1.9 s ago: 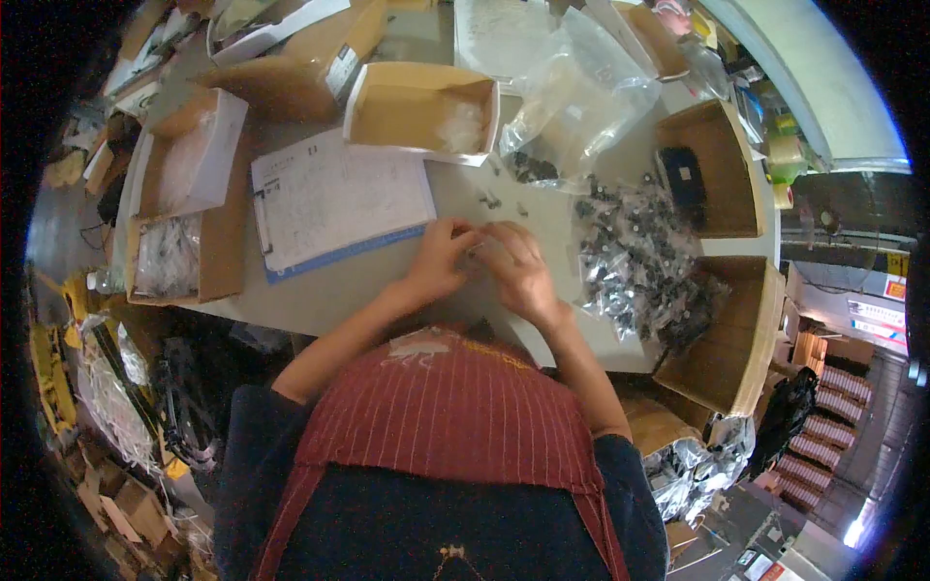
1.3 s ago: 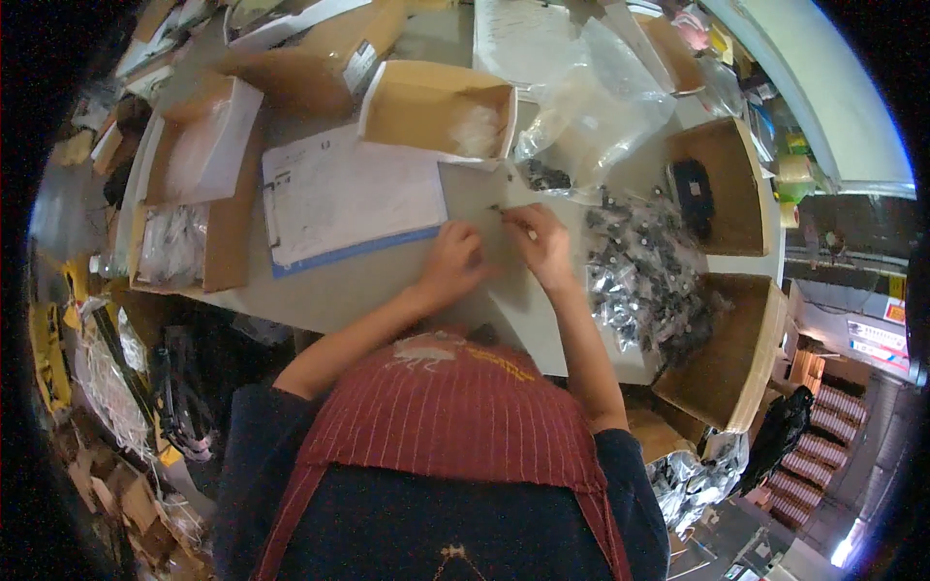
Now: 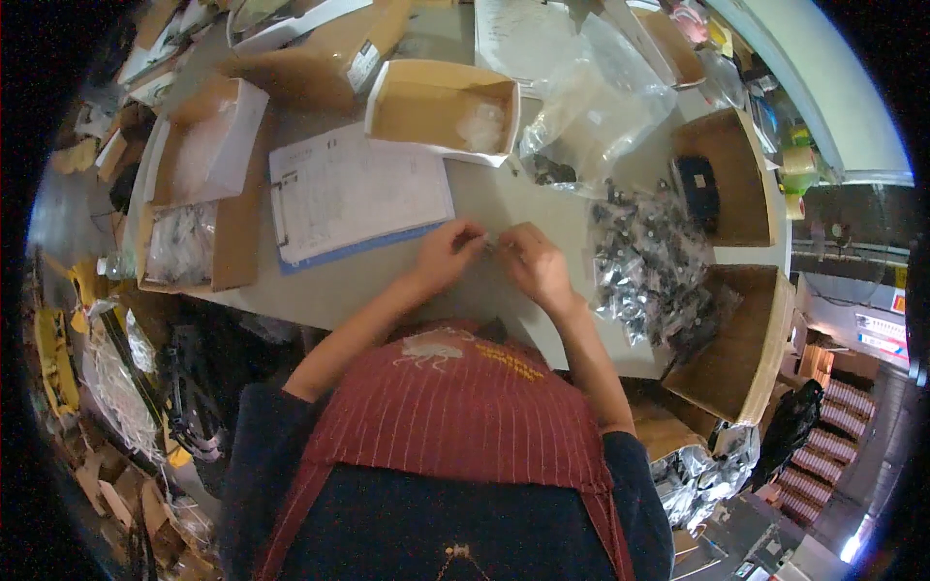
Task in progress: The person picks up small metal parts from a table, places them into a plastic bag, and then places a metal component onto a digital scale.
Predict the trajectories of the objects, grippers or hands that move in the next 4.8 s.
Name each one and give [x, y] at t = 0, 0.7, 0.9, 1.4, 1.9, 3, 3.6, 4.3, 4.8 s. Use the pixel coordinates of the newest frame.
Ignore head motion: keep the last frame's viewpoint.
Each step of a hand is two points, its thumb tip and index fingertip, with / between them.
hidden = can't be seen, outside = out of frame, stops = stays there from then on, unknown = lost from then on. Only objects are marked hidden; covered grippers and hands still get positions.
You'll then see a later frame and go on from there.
small clear zip bag: [487, 244] [493, 247] [567, 242] hidden hidden hidden hidden hidden hidden
small clear zip bag: hidden hidden hidden hidden hidden [475, 260] [486, 252] [498, 251] [495, 249]
left hand: [484, 250]/[482, 237] [488, 229]/[489, 221] [501, 192]/[497, 182] [462, 125]/[450, 122] [439, 107]/[441, 99] [475, 249]/[475, 250] [497, 259]/[486, 251] [499, 260]/[502, 243] [502, 263]/[501, 247]
right hand: [506, 252]/[505, 241] [506, 251]/[509, 241] [575, 234]/[573, 236] [517, 179]/[540, 155] [507, 155]/[547, 143] [493, 262]/[493, 252] [563, 244]/[558, 237] [541, 246]/[542, 231] [545, 233]/[547, 223]

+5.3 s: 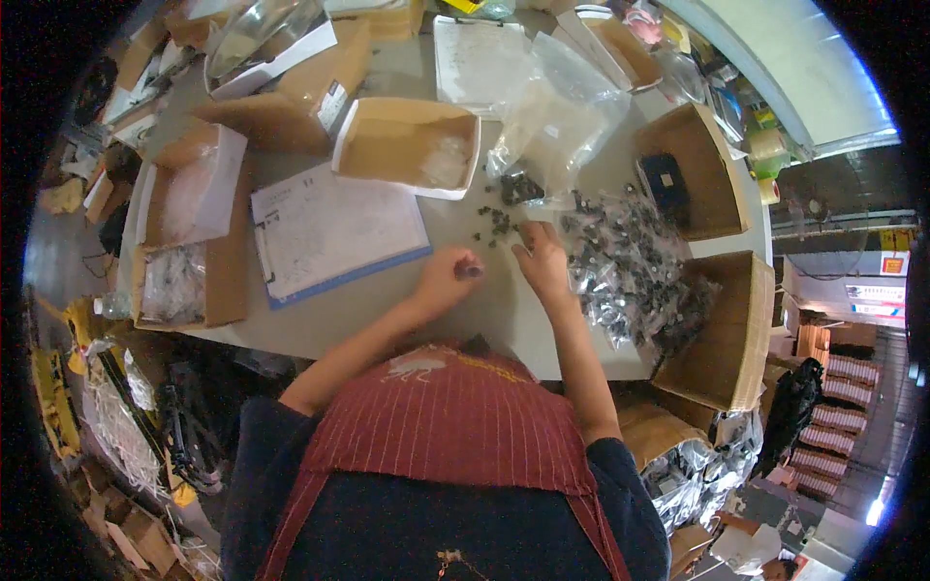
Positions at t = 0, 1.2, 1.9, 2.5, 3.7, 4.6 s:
left hand: [477, 278]/[473, 270] [467, 283]/[470, 270] [466, 281]/[468, 264] [461, 272]/[459, 263] [426, 150]/[418, 145] [437, 241]/[433, 235]
right hand: [521, 244]/[523, 226] [504, 243]/[507, 238] [489, 276]/[481, 261] [487, 276]/[484, 262] [510, 235]/[509, 234] [475, 229]/[481, 218]

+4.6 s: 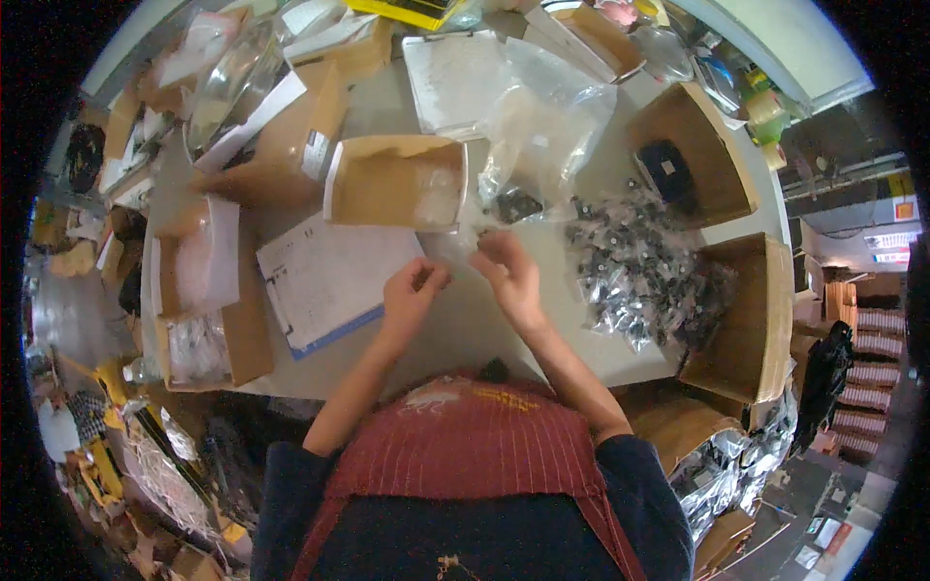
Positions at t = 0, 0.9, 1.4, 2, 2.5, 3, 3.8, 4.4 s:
small clear zip bag: [440, 280] [452, 312] [459, 320] [480, 298] [479, 301] [482, 297] stops
bunch of small dark metal parts: hidden [492, 244] [521, 266] [512, 264] [505, 257] stops
left hand: [442, 273]/[438, 267] [452, 307]/[453, 297] [464, 305]/[456, 304] [491, 304]/[474, 300] [489, 305]/[477, 298] [493, 307]/[486, 294] stops
right hand: [477, 258]/[482, 246] [497, 271]/[489, 245] [538, 283]/[531, 255] [526, 276]/[526, 266] [506, 304]/[506, 290] [536, 266]/[532, 246] [520, 283]/[514, 274] [510, 273]/[509, 262]

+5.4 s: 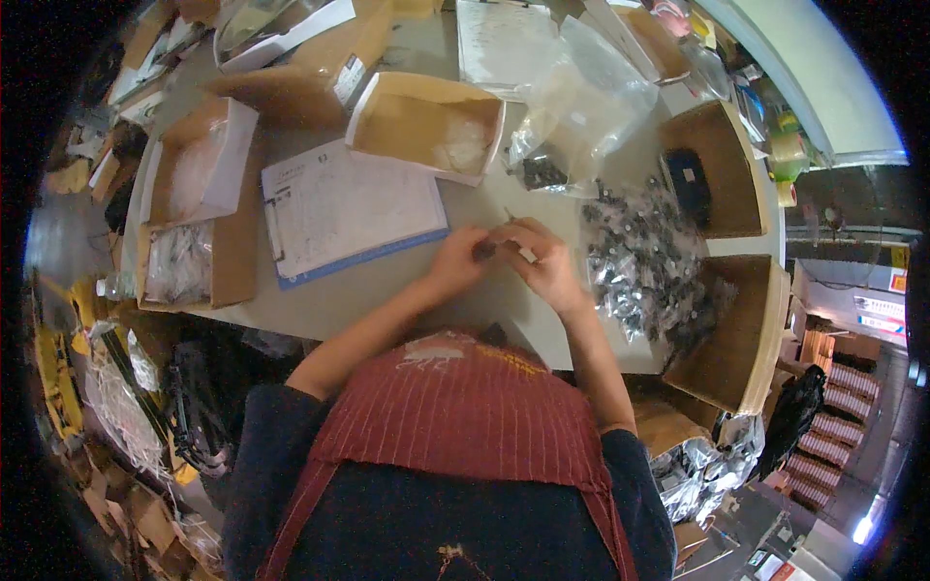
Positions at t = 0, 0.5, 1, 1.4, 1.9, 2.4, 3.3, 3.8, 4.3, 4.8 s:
small clear zip bag: [487, 248] [432, 233] [456, 247] [469, 246] [471, 246] [499, 240] hidden hidden hidden hidden
small clear zip bag: hidden hidden hidden hidden hidden hidden [455, 136] [453, 244] [447, 267] [477, 262]
large clear plastic bag of parts: [580, 109] [580, 109] [580, 109] [580, 109] [580, 109] [580, 109] [580, 109] [565, 127] stops
bunch of small dark metal parts: hidden hidden hidden hidden hidden hidden hidden [529, 206] [527, 246] [527, 246]
left hand: [495, 257]/[491, 246] [445, 241]/[440, 225] [462, 261]/[461, 241] [462, 246]/[458, 238] [469, 241]/[461, 239] [491, 226]/[489, 220] [456, 127]/[455, 125] [459, 234]/[454, 227] [451, 253]/[443, 249] [489, 266]/[475, 262]
right hand: [507, 249]/[501, 233] [461, 268]/[459, 255] [477, 253]/[466, 243] [479, 248]/[486, 238] [482, 247]/[488, 239] [511, 249]/[510, 247] [524, 187]/[532, 153] [520, 239]/[518, 217] [549, 259]/[549, 237] [546, 262]/[545, 249]

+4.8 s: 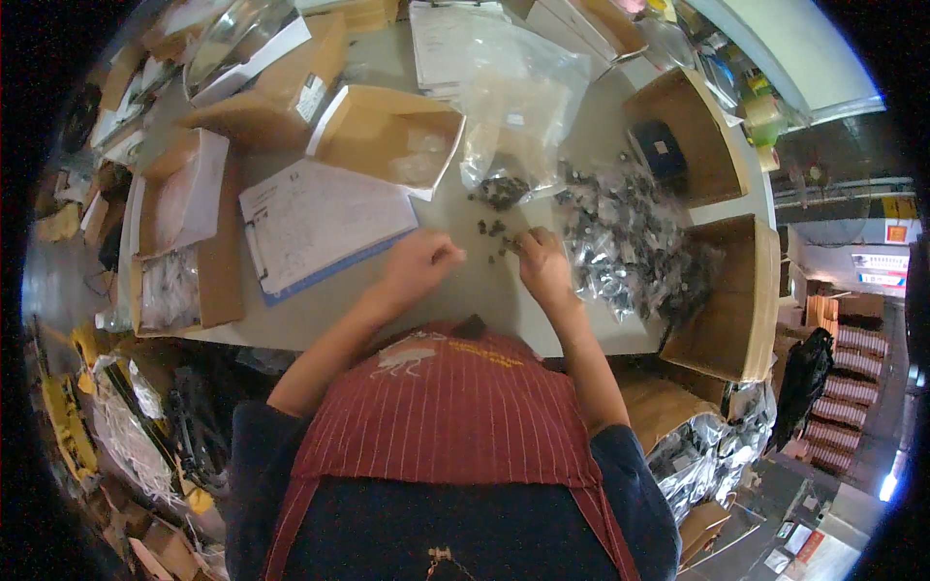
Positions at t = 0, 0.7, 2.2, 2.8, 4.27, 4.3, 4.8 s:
small clear zip bag: [450, 257] [471, 256] [464, 256] [465, 256] [476, 248] [477, 245] hidden
bunch of small dark metal parts: [501, 237] [487, 224] [494, 228] [490, 228] hidden hidden hidden
left hand: [463, 259]/[449, 257] [476, 266]/[473, 247] [472, 266]/[470, 249] [473, 266]/[470, 252] [469, 238]/[466, 233] [472, 234]/[469, 229] [426, 130]/[425, 112]
right hand: [523, 251]/[519, 237] [499, 256]/[490, 241] [509, 238]/[511, 227] [507, 235]/[502, 218] [487, 259]/[484, 250] [491, 257]/[489, 249] [539, 214]/[538, 205]

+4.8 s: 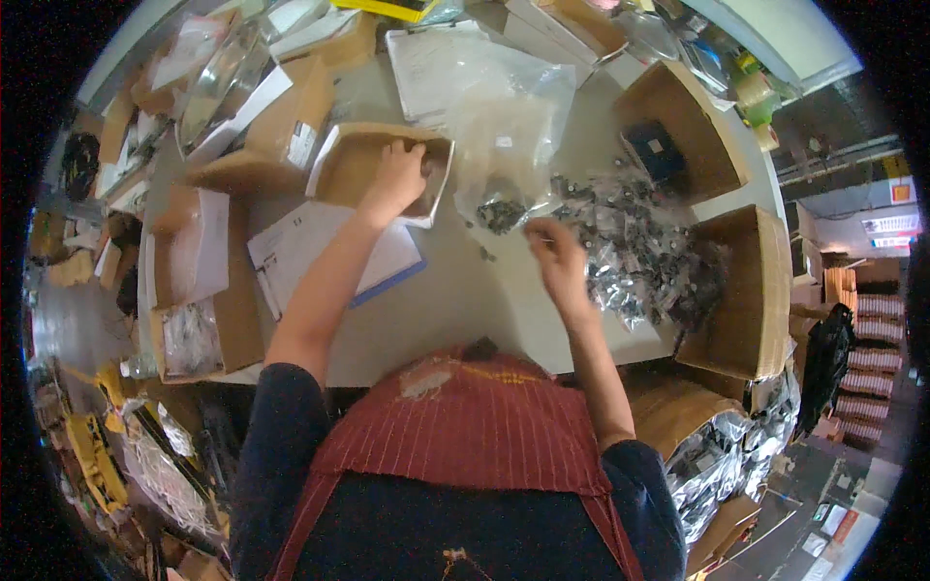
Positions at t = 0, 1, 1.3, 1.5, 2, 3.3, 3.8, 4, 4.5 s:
small clear zip bag: hidden [422, 282] [442, 295] [449, 299] [473, 291] stops
left hand: [420, 162]/[416, 144] [420, 277]/[421, 274] [433, 286]/[426, 285] [447, 289]/[439, 291] [479, 296]/[466, 286] [481, 295]/[479, 277] stops
right hand: [539, 235]/[536, 226] [536, 263]/[530, 240] [535, 275]/[520, 254] [536, 275]/[528, 256] [529, 270]/[530, 249] [504, 282]/[500, 269] [522, 258]/[515, 243] [504, 277]/[501, 257] [504, 270]/[499, 258]

